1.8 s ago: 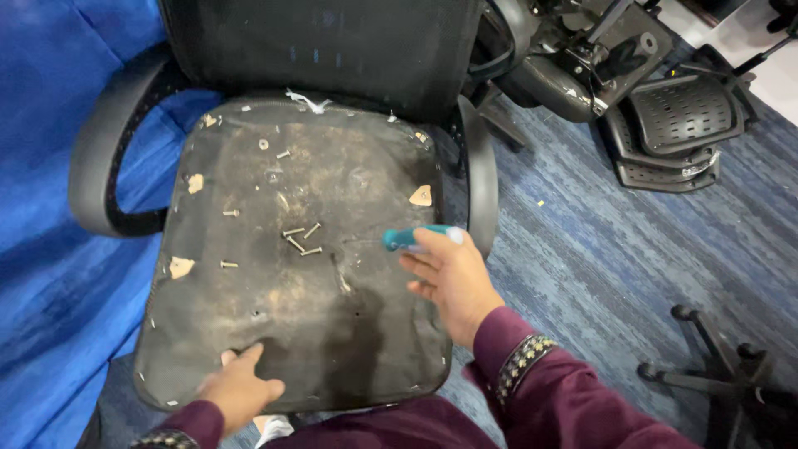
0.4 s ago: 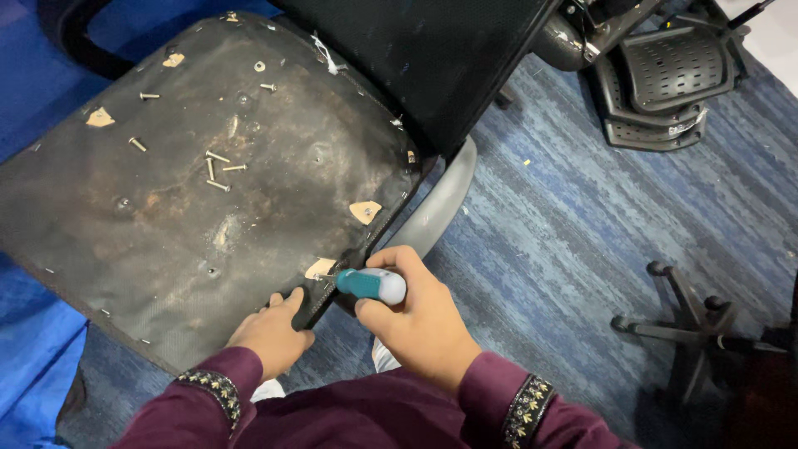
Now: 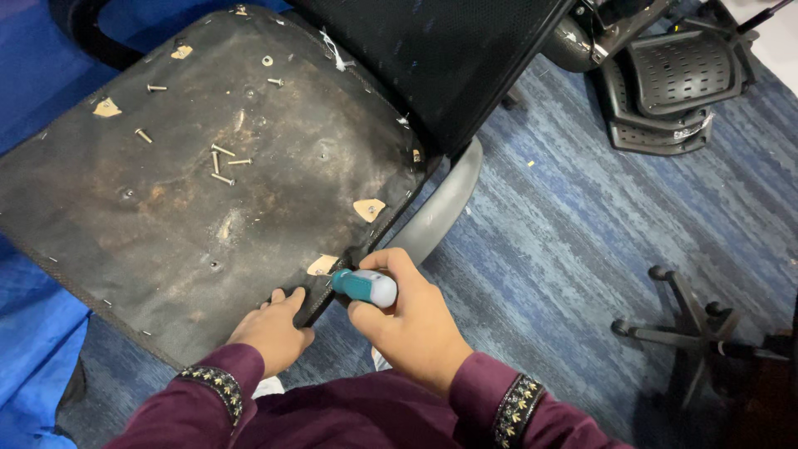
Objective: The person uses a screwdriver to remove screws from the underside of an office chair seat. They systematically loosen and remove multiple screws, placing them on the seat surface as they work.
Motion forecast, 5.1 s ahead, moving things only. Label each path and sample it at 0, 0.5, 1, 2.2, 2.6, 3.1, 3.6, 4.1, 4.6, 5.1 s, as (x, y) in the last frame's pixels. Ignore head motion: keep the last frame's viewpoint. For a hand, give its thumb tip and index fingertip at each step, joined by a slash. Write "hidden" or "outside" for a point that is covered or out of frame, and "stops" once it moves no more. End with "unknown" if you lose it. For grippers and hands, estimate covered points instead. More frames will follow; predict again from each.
teal and grey screwdriver: (358, 286) (351, 291) (317, 283) hidden hidden hidden (319, 243) (319, 253) stops
black mesh-back office chair: (273, 132) (272, 131) (304, 144) stops
left hand: (309, 335)/(297, 288) (305, 334)/(295, 293) (325, 299)/(343, 252) (313, 274)/(318, 257) (314, 274)/(322, 267) (322, 270)/(324, 264) (324, 291)/(319, 270) (337, 270)/(340, 251) (335, 283)/(336, 248) (332, 282)/(338, 256)
right hand: (355, 307)/(363, 272) (354, 319)/(359, 280) (331, 312)/(316, 272) (301, 267)/(318, 255) (304, 274)/(331, 256) (307, 269)/(338, 250) (314, 267)/(346, 250) (322, 278)/(336, 251) (310, 280)/(327, 253) (312, 278)/(329, 254)

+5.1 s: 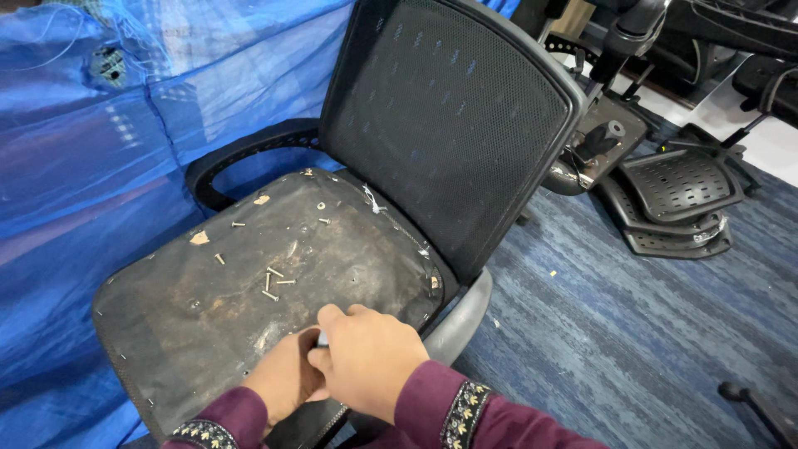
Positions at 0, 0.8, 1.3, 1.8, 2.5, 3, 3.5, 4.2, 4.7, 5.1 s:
teal and grey screwdriver: (323, 338) (314, 331) (315, 319) (315, 327) (308, 335) (313, 315) (314, 315) (315, 323) (305, 326) (306, 338)
left hand: (342, 368)/(349, 345) (335, 355)/(334, 330) (321, 359)/(322, 331) (329, 355)/(328, 342) (324, 356)/(327, 333) (328, 341)/(332, 318) (331, 348)/(331, 324) (324, 351)/(332, 321) (330, 351)/(323, 324) (332, 376)/(320, 349)
right hand: (319, 358)/(334, 336) (313, 339)/(305, 321) (312, 337)/(309, 314) (315, 347)/(323, 326) (312, 354)/(298, 331) (306, 329)/(314, 314) (311, 331)/(320, 310) (313, 333)/(316, 320) (308, 339)/(319, 326) (314, 351)/(309, 336)

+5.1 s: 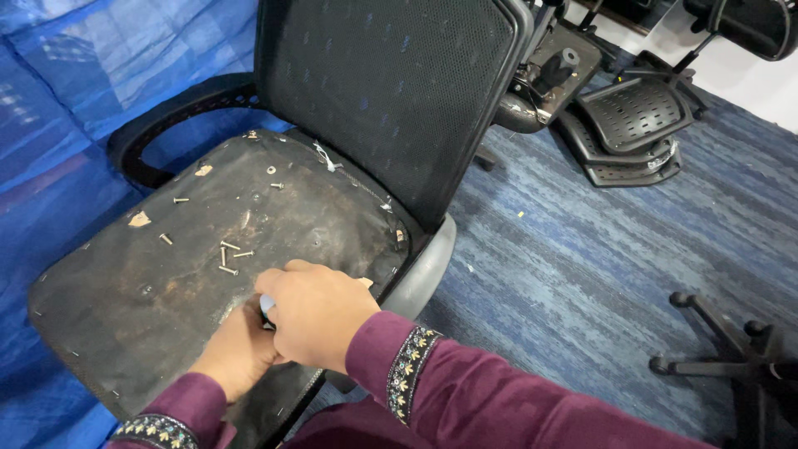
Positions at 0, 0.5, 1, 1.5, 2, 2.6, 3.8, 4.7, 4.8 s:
teal and grey screwdriver: (267, 306) (267, 311) (276, 300) (284, 296) (281, 297) (278, 306) (265, 287) (254, 297) (255, 300)
left hand: (301, 340)/(288, 314) (297, 345)/(290, 336) (303, 328)/(305, 308) (308, 335)/(306, 307) (311, 336)/(309, 312) (308, 338)/(307, 313) (298, 311)/(296, 288) (290, 323)/(271, 296) (281, 329)/(276, 291)
right hand: (272, 317)/(266, 303) (283, 334)/(263, 309) (288, 319)/(281, 302) (287, 317)/(291, 298) (281, 317)/(292, 296) (293, 331)/(276, 307) (260, 297)/(258, 284) (249, 313)/(250, 298) (254, 313)/(251, 301)

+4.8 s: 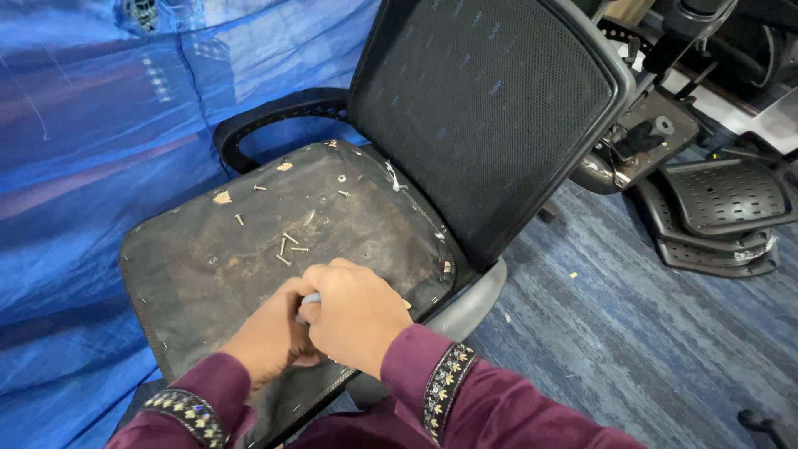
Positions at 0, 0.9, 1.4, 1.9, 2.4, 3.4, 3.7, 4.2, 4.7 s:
teal and grey screwdriver: (309, 301) (309, 301) (326, 299) (326, 304) (326, 309) (332, 298) (326, 290) (319, 295) (315, 297)
left hand: (325, 333)/(326, 296) (324, 331)/(323, 299) (348, 334)/(348, 301) (345, 342)/(349, 314) (357, 341)/(358, 325) (341, 336)/(349, 304) (338, 326)/(342, 298) (333, 330)/(341, 296) (333, 325)/(330, 290)
right hand: (309, 313)/(308, 300) (309, 315)/(305, 294) (321, 313)/(334, 299) (323, 339)/(322, 309) (327, 324)/(319, 307) (338, 313)/(331, 297) (327, 301)/(333, 291) (321, 307)/(315, 294) (319, 304)/(302, 298)

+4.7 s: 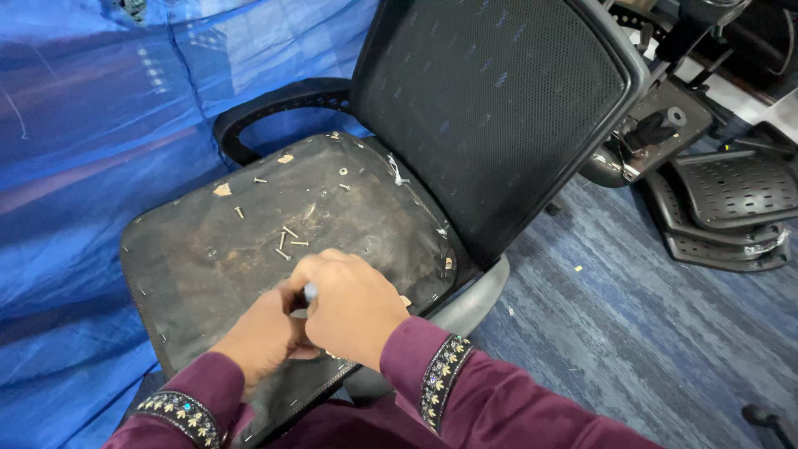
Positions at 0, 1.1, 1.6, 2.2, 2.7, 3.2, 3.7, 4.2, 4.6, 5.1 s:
teal and grey screwdriver: (309, 294) (306, 293) (307, 296) (304, 298) (300, 292) (292, 296) (294, 290) (301, 300) (305, 302) (320, 307)
left hand: (328, 322)/(325, 287) (325, 320)/(325, 297) (321, 331)/(325, 312) (311, 337)/(324, 305) (314, 329)/(322, 308) (310, 325)/(317, 310) (307, 329)/(320, 297) (312, 328)/(306, 324) (326, 334)/(323, 313) (331, 316)/(323, 297)
right hand: (312, 302)/(295, 295) (305, 307)/(304, 290) (309, 304)/(297, 295) (306, 309)/(298, 298) (300, 295)/(291, 293) (293, 300)/(281, 292) (290, 295)/(287, 287) (297, 312)/(290, 297) (312, 313)/(304, 301) (340, 326)/(326, 291)

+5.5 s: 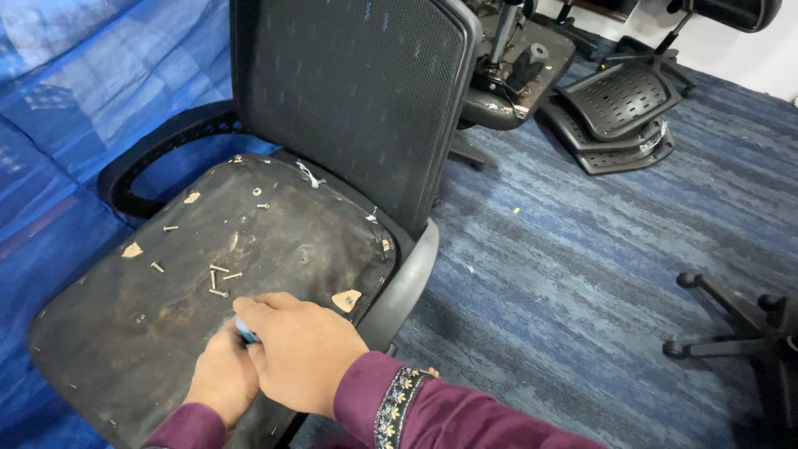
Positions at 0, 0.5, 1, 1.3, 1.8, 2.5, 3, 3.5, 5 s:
teal and grey screwdriver: (246, 331) (249, 335) (245, 340) (249, 330) (251, 326) (242, 320) (233, 332) (226, 327) (219, 316)
left hand: (270, 339)/(255, 323) (278, 355)/(277, 341) (277, 362)/(274, 337) (274, 352)/(280, 328) (273, 347)/(277, 316) (261, 350)/(270, 321) (257, 359)/(259, 323) (249, 351)/(252, 317) (240, 335)/(248, 322)
right hand: (258, 347)/(240, 302) (261, 346)/(238, 329) (247, 351)/(229, 339) (242, 349)/(243, 328) (250, 337)/(240, 329) (236, 334)/(234, 320) (228, 337)/(211, 335) (223, 336)/(197, 332) (203, 330)/(196, 318)

